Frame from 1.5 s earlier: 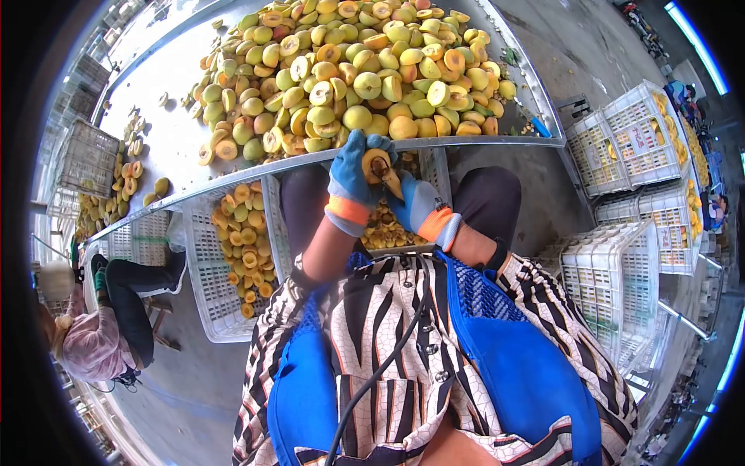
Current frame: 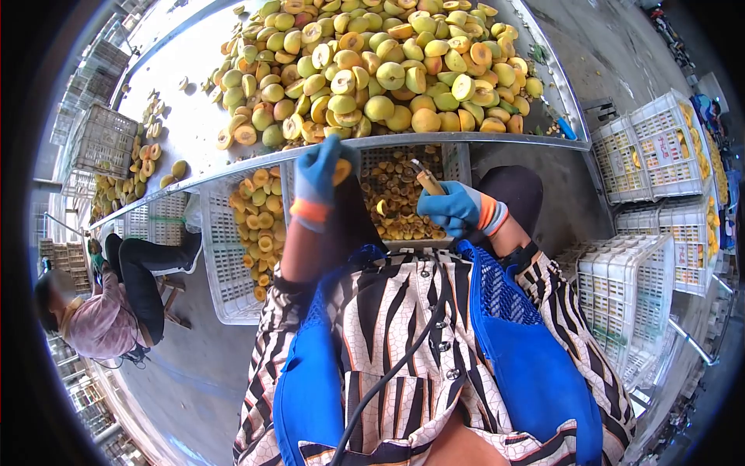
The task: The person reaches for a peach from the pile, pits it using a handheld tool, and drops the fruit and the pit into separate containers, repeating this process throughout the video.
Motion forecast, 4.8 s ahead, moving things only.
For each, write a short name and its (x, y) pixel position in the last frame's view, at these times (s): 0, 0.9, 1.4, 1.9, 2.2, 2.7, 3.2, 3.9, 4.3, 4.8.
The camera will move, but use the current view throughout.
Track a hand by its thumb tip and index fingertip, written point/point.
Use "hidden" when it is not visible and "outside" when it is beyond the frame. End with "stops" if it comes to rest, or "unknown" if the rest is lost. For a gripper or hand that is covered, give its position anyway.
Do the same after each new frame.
wooden-handled pitting tool: (428, 181) (426, 168) (405, 183) (406, 192) (408, 200) (403, 205) (418, 208) (423, 184) (428, 179) (409, 177)
yellow peach half: (341, 105) (347, 130) (380, 170) (392, 172) (399, 175) (399, 183) (393, 193) hidden hidden hidden
yellow peach half: (346, 118) (346, 118) (346, 118) (346, 118) (346, 118) (346, 118) (346, 118) (350, 115) (353, 121) (381, 168)
left hand: (335, 140)/(347, 154) (335, 111)/(344, 106) (371, 144)/(390, 147) (376, 136)/(402, 153) (384, 141)/(407, 159) (387, 148)/(408, 168) (388, 151)/(404, 175) (356, 116)/(333, 115) (351, 120)/(345, 115) (365, 144)/(383, 141)
right hand: (425, 208)/(430, 212) (417, 184)/(425, 189) (399, 199)/(412, 190) (394, 205)/(400, 195) (396, 225)/(401, 232) (396, 233)/(406, 236) (425, 233)/(425, 238) (413, 198)/(421, 206) (417, 196)/(425, 200) (402, 195)/(411, 194)

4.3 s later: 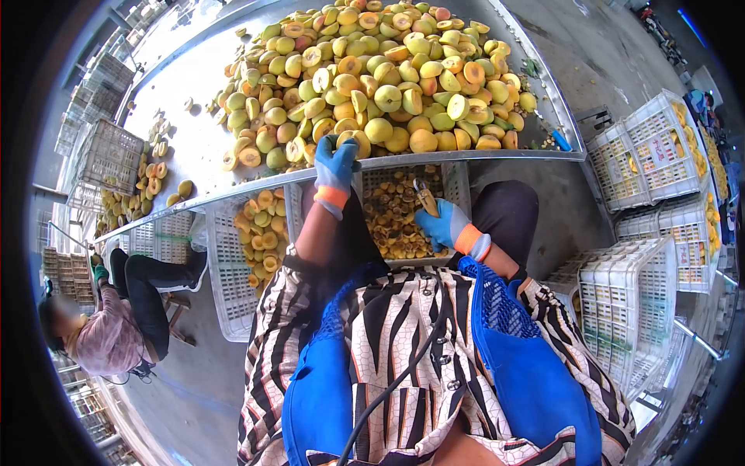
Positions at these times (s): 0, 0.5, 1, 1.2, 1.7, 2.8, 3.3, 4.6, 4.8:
wooden-handled pitting tool: (426, 198) (408, 197) (408, 206) (412, 206) (415, 210) (402, 219) (411, 225) (422, 210) (419, 200)
yellow peach half: (353, 144) (383, 186) (387, 193) (393, 194) (400, 196) (394, 198) (402, 203) hidden hidden
left hand: (351, 143)/(346, 139) (365, 166)/(382, 163) (371, 164)/(389, 171) (379, 167)/(393, 173) (387, 171)/(401, 177) (382, 167)/(405, 186) (399, 171)/(408, 187) (350, 146)/(329, 148) (335, 142)/(324, 140)
right hand: (416, 215)/(424, 219) (401, 214)/(410, 213) (409, 222)/(417, 210) (410, 221)/(418, 209) (410, 224)/(414, 211) (395, 245)/(397, 251) (406, 252)/(412, 255) (422, 212)/(429, 206) (421, 210)/(428, 202)

